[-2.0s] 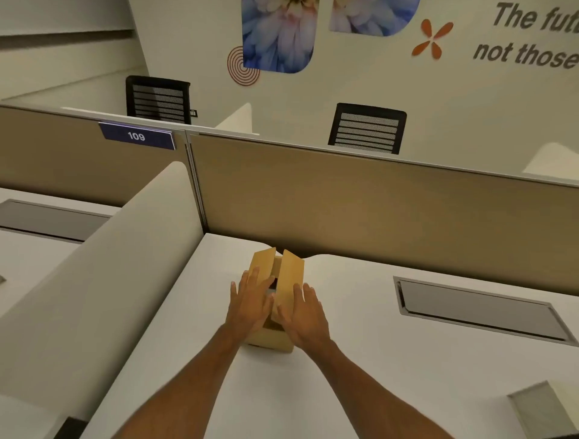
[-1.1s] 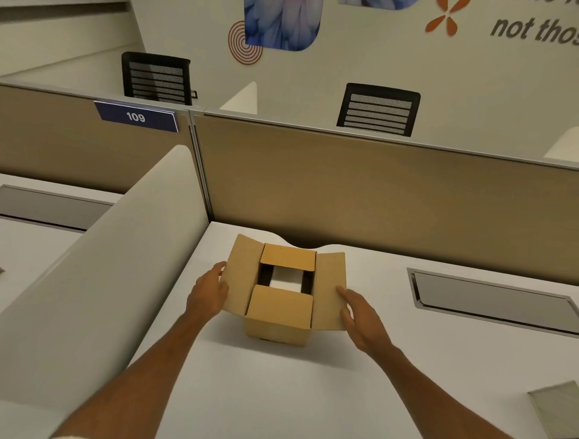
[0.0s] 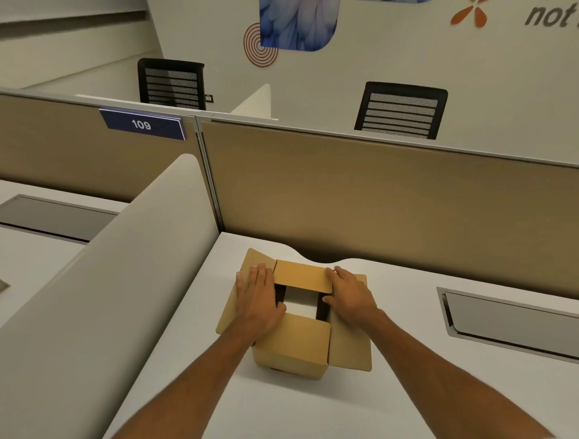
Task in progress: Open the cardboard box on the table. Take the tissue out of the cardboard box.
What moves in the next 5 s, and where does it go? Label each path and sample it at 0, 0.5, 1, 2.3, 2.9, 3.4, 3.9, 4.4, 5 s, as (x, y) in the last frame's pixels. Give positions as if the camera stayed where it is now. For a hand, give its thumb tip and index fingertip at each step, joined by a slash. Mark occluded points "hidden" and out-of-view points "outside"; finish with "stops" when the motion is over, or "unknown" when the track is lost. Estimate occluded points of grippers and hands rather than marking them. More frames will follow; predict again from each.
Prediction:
stack of white tissues: (301, 303) (301, 303) (301, 303) (296, 316) (291, 315) (289, 315) (289, 306) (352, 294) outside
left hand: (283, 297)/(271, 263) (286, 311)/(278, 264) (279, 376)/(277, 291) (285, 380)/(277, 291) (286, 381)/(276, 293) (286, 381)/(271, 292) (288, 379)/(265, 291) (292, 338)/(291, 287) (442, 334)/(450, 356)
right hand: (324, 295)/(329, 269) (327, 269)/(330, 265) (329, 265)/(330, 256) (292, 311)/(309, 312) (281, 313)/(300, 317) (280, 310)/(295, 316) (281, 298)/(293, 292) (337, 272)/(340, 265) (537, 339)/(505, 326)

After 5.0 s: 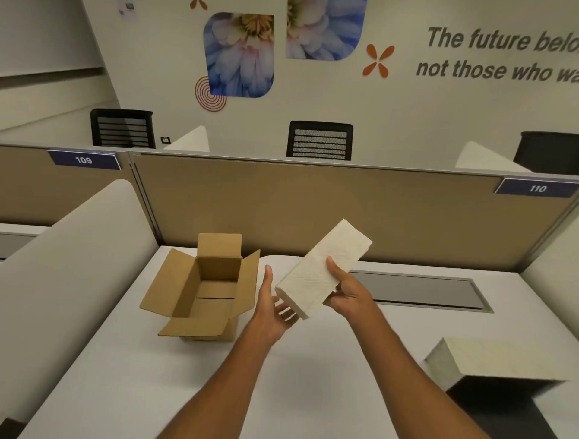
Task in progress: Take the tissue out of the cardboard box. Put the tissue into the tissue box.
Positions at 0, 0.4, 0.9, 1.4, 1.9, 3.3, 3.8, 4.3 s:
stack of white tissues: (323, 269) (411, 310) (456, 342) (490, 400) (540, 427) (516, 425) (515, 426) (540, 430)
left hand: (273, 268)/(295, 291) (372, 309)/(370, 322) (421, 360)/(401, 348) (452, 396)/(429, 384) (509, 423)/(470, 414) (483, 415)/(448, 412) (483, 412)/(449, 411) (531, 426)/(494, 393)
right hand: (325, 262)/(324, 265) (402, 302)/(396, 300) (455, 333)/(453, 328) (537, 383)/(527, 376) (564, 404)/(561, 412) (536, 405)/(548, 419) (542, 402)/(552, 418) (549, 418)/(544, 392)

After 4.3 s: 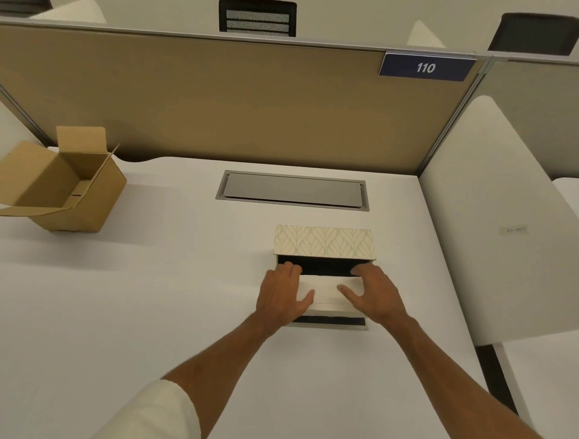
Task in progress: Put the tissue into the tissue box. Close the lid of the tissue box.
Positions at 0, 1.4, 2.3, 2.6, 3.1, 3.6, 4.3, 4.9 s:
patterned tissue box with hinged lid: (324, 265) (324, 265) (324, 265) (324, 265) (324, 265) (324, 263) (325, 281) (326, 288)
left hand: (315, 292)/(300, 269) (290, 316)/(304, 273) (260, 261)/(266, 287) (275, 267)/(271, 285) (276, 270)/(270, 286) (271, 234)/(278, 240) (262, 266)/(278, 278) (291, 270)/(292, 281)
right hand: (338, 287)/(351, 269) (346, 317)/(339, 276) (370, 262)/(370, 282) (369, 262)/(370, 282) (370, 262)/(368, 283) (379, 244)/(371, 254) (375, 268)/(375, 289) (369, 270)/(360, 286)

